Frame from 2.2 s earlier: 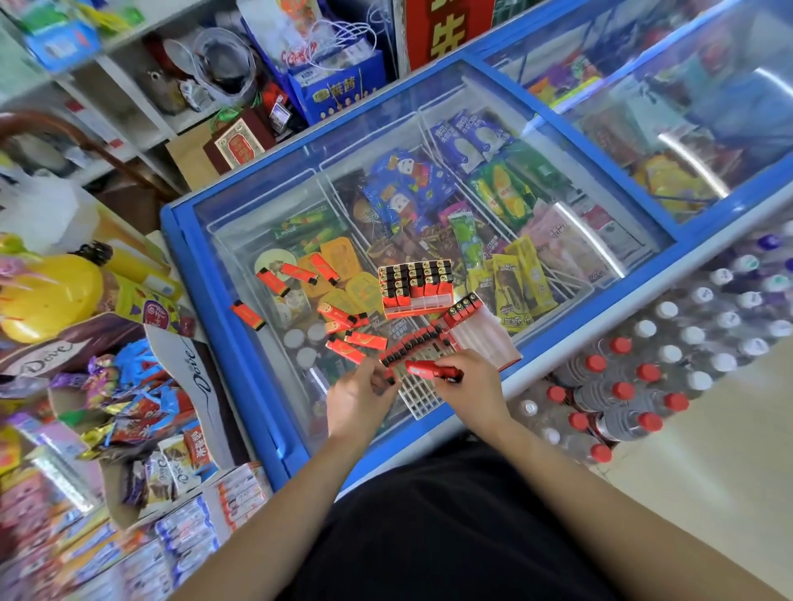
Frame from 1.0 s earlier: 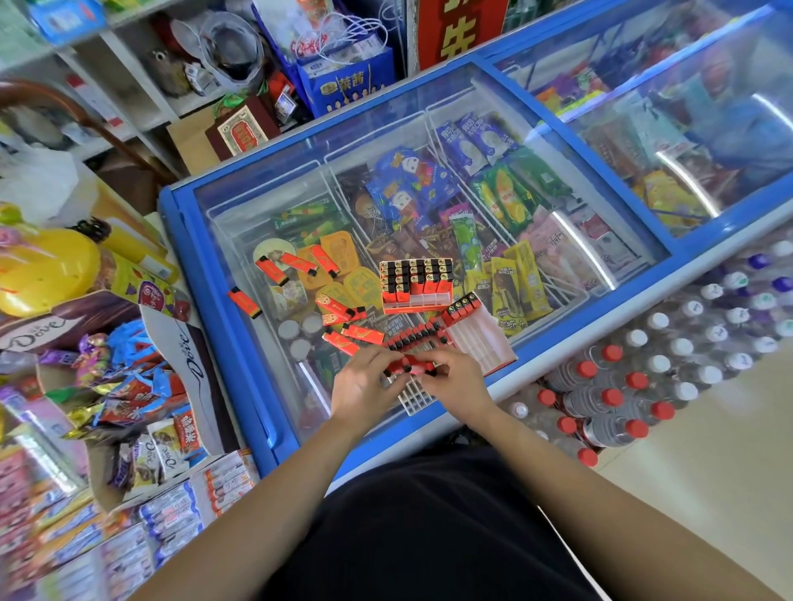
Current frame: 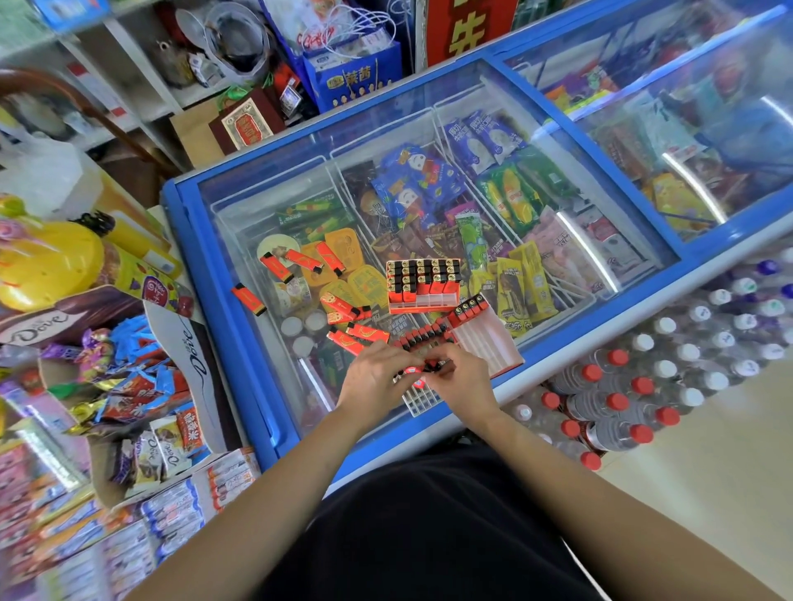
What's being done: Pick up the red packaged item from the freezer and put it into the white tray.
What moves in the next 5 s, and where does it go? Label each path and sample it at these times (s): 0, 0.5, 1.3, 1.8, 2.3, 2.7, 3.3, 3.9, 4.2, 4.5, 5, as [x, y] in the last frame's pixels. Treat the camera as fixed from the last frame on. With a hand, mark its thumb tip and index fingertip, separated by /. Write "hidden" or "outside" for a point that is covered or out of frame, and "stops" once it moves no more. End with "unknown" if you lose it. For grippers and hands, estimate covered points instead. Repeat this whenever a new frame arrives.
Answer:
red lighter with black top: [304, 260] [304, 260] [304, 260] [304, 260] [304, 260] [304, 260] [304, 260] [304, 260] [302, 257] [313, 278] [321, 299]
red lighter with black top: [330, 258] [330, 258] [330, 258] [330, 258] [330, 258] [330, 258] [330, 258] [331, 254] [327, 252] [335, 275] [351, 300]
red lighter with black top: [337, 305] [337, 305] [337, 305] [337, 305] [337, 305] [337, 305] [324, 322] [310, 341] [300, 341] [301, 361] [317, 357]
red lighter with black top: [351, 316] [351, 316] [351, 316] [351, 316] [351, 316] [351, 316] [351, 316] [351, 316] [351, 316] [351, 316] [338, 341]
red lighter with black top: [368, 333] [368, 333] [368, 333] [368, 333] [368, 333] [368, 333] [368, 333] [368, 333] [368, 333] [368, 333] [353, 357]
red lighter with black top: [424, 368] [429, 371] [449, 363] [419, 357] [403, 361] [403, 361] hidden hidden hidden hidden hidden
left hand: [418, 375]/[418, 360] [414, 374]/[413, 365] [405, 368]/[410, 360] [397, 377]/[398, 367] [388, 388]/[398, 374] [364, 378]/[369, 353] [362, 359]/[362, 323] [341, 366]/[335, 361] [330, 366]/[324, 349] [322, 367]/[299, 344] [323, 365]/[324, 332]
right hand: [420, 375]/[421, 358] [431, 379]/[428, 371] [459, 370]/[457, 360] [427, 363]/[424, 356] [439, 394]/[421, 355] [434, 398]/[411, 353] [415, 367]/[417, 351] [316, 275]/[324, 256] [302, 274]/[318, 241] [318, 295]/[325, 266] [330, 310]/[327, 285]

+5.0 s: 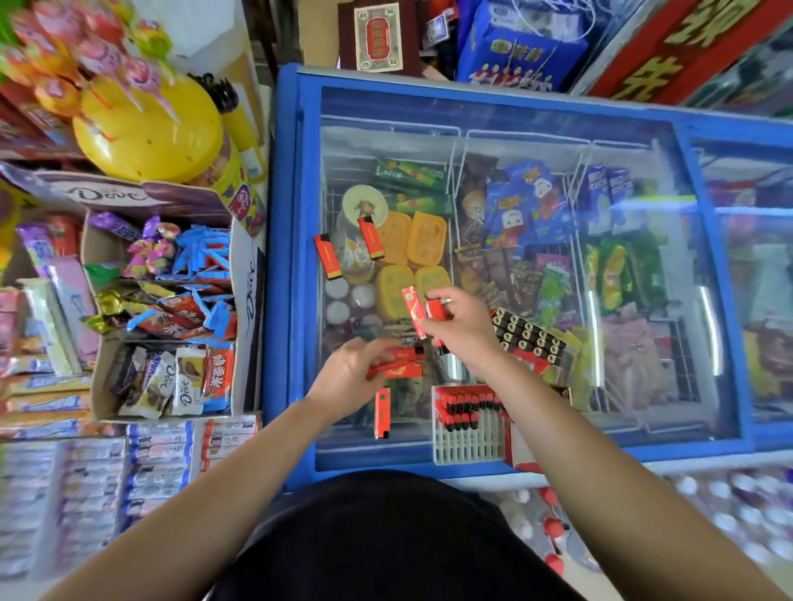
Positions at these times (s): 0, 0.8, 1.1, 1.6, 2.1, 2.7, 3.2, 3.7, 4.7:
red lighter with black top: [415, 310] [511, 388] [532, 371] [549, 371] [542, 382] [545, 378] [540, 368] [542, 367] [529, 359]
red lighter with black top: [436, 320] [518, 414] [538, 393] [526, 387] [519, 390] [510, 371] [505, 369] [506, 368] [531, 366]
red lighter with black top: [379, 366] [389, 362] [410, 359] [443, 361] [450, 364] [461, 375] [474, 359] [466, 357] [472, 359]
red lighter with black top: [403, 354] [395, 356] [423, 354] [456, 357] [462, 361] [474, 372] [479, 366] [461, 378] [479, 368]
left hand: [377, 372]/[395, 340] [398, 376]/[393, 355] [434, 371]/[422, 348] [468, 376]/[461, 345] [474, 367]/[469, 346] [476, 393]/[478, 365] [467, 379]/[474, 359] [470, 367]/[474, 352] [475, 367]/[500, 329]
right hand: [420, 327]/[427, 297] [512, 406]/[516, 382] [532, 378]/[534, 367] [531, 366]/[532, 354] [543, 380]/[548, 354] [534, 393]/[540, 370] [559, 383]/[547, 369] [546, 387]/[547, 368] [539, 367]/[542, 347]

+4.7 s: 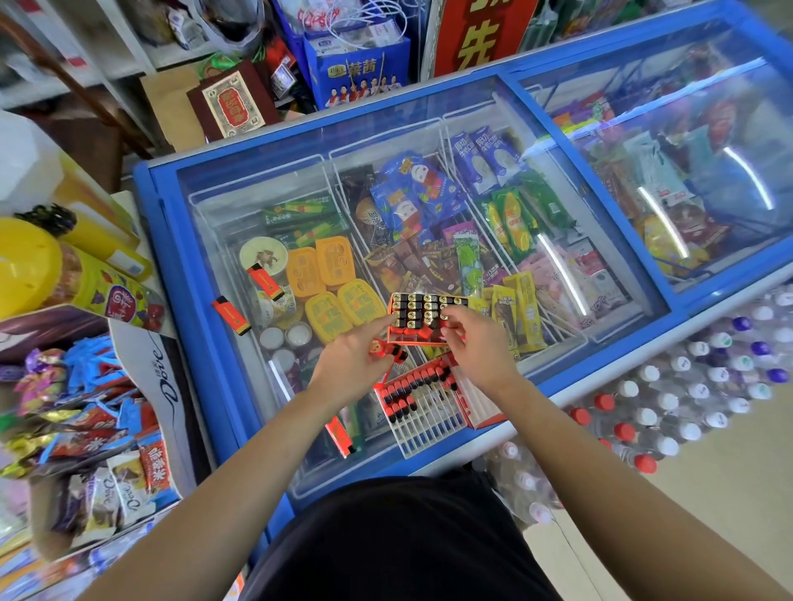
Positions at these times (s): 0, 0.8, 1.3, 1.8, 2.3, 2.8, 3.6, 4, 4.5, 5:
red lighter with black top: [380, 348] [382, 348] [381, 349] [381, 351] [380, 351] [378, 351] [410, 331] [428, 345] [477, 390] [474, 406]
red lighter with black top: [395, 353] [394, 360] [392, 360] [392, 360] [391, 360] [390, 359] [405, 341] [415, 354] [427, 397] [428, 394]
left hand: [388, 353]/[395, 311] [391, 350]/[400, 311] [391, 352]/[399, 311] [390, 351]/[399, 312] [387, 352]/[397, 311] [387, 353]/[398, 310] [394, 342]/[390, 328] [401, 356]/[397, 345] [411, 391]/[423, 369] [420, 403]/[429, 393]
right hand: [446, 328]/[442, 310] [451, 325]/[465, 330] [443, 342]/[448, 329] [427, 334]/[438, 320] [440, 334]/[446, 321] [443, 333]/[460, 326] [402, 356]/[411, 318] [439, 347]/[437, 342] [483, 378]/[487, 369] [474, 417]/[476, 420]

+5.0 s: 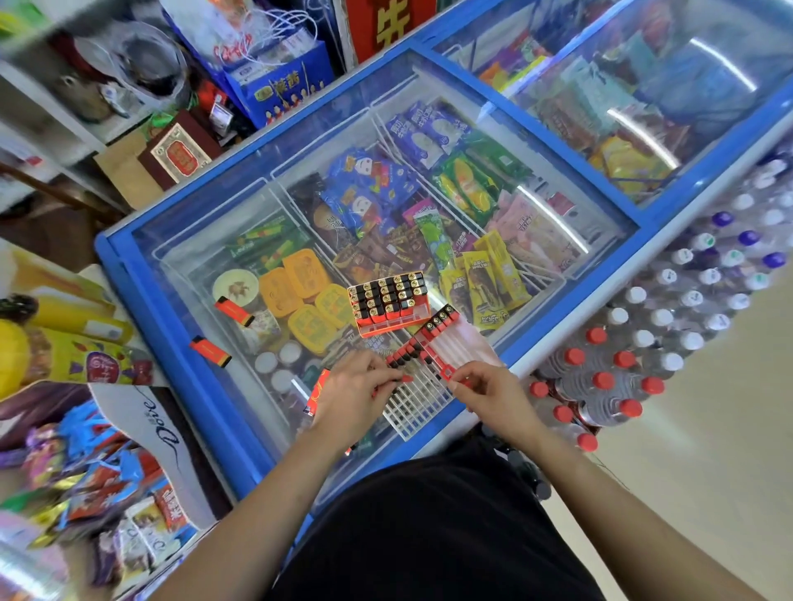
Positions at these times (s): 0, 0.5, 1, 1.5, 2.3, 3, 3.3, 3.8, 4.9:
red lighter with black top: [447, 374] [435, 385] [432, 385] [419, 379] [405, 374] [398, 376] hidden hidden hidden
red lighter with black top: hidden hidden hidden hidden hidden hidden [427, 328] [409, 313] [418, 319]
left hand: [397, 386]/[403, 373] [389, 381]/[396, 369] [394, 381]/[403, 372] [400, 379]/[389, 359] [387, 382]/[384, 361] [387, 379]/[382, 360] [368, 343]/[361, 322] [392, 309]/[372, 276] [389, 308]/[373, 277]
right hand: [450, 385]/[452, 387] [448, 390]/[442, 383] [447, 392]/[441, 384] [435, 386]/[427, 382] [417, 379]/[411, 371] [409, 400]/[400, 362] [424, 331]/[422, 320] [410, 318]/[408, 303] [423, 314]/[427, 303]

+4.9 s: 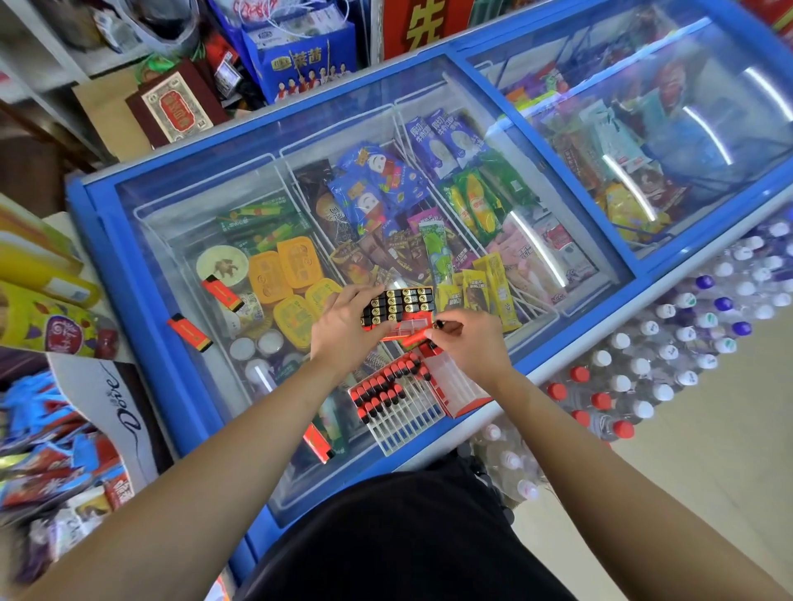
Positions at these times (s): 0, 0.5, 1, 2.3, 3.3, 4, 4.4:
red lighter with black top: [318, 442] [318, 442] [318, 442] [268, 446] [330, 369] [337, 347] [345, 338]
red lighter with black top: [305, 398] [305, 398] [305, 398] [295, 403] [432, 318] [441, 316] [426, 315]
red lighter with black top: [421, 335] [412, 321] [411, 319] hidden hidden hidden hidden
left hand: [393, 319]/[381, 284] [392, 318]/[382, 283] [370, 328]/[363, 279] [272, 451]/[265, 437] [324, 379]/[320, 360] [359, 351]/[346, 336] [359, 344]/[348, 331]
right hand: [428, 331]/[433, 320] [412, 323]/[419, 314] [417, 352]/[413, 332] [307, 406]/[291, 400] [440, 324]/[434, 308] [442, 320]/[440, 310] [435, 340]/[427, 321]

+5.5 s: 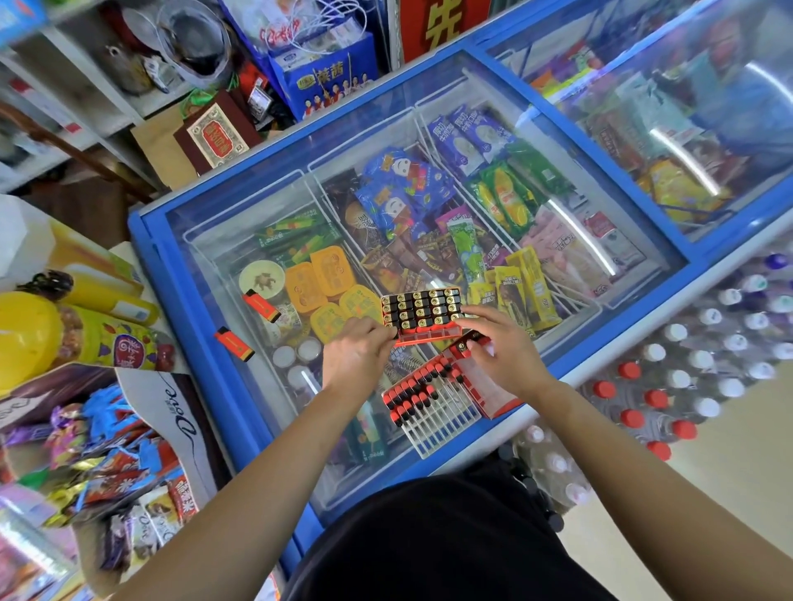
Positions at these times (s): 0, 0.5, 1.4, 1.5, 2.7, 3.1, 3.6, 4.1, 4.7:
red lighter with black top: [233, 343] [233, 343] [233, 343] [233, 343] [364, 379] [394, 381] [508, 373] [502, 357] [495, 352]
red lighter with black top: [261, 305] [261, 305] [257, 306] [259, 306] [343, 387] [359, 388] [394, 417] [436, 359] [440, 351]
left hand: [391, 342]/[389, 339] [324, 360]/[315, 336] [303, 336]/[287, 305] [302, 327]/[278, 299] [366, 389]/[358, 383] [383, 396]/[380, 375] [396, 390]/[410, 388] [437, 362]/[435, 352] [443, 363]/[439, 344]
right hand: [474, 341]/[457, 321] [491, 366]/[491, 328] [471, 347]/[477, 328] [475, 348]/[476, 331] [424, 371]/[421, 351] [397, 390]/[393, 369] [506, 374]/[504, 368] [508, 366]/[497, 351] [505, 376]/[500, 338]

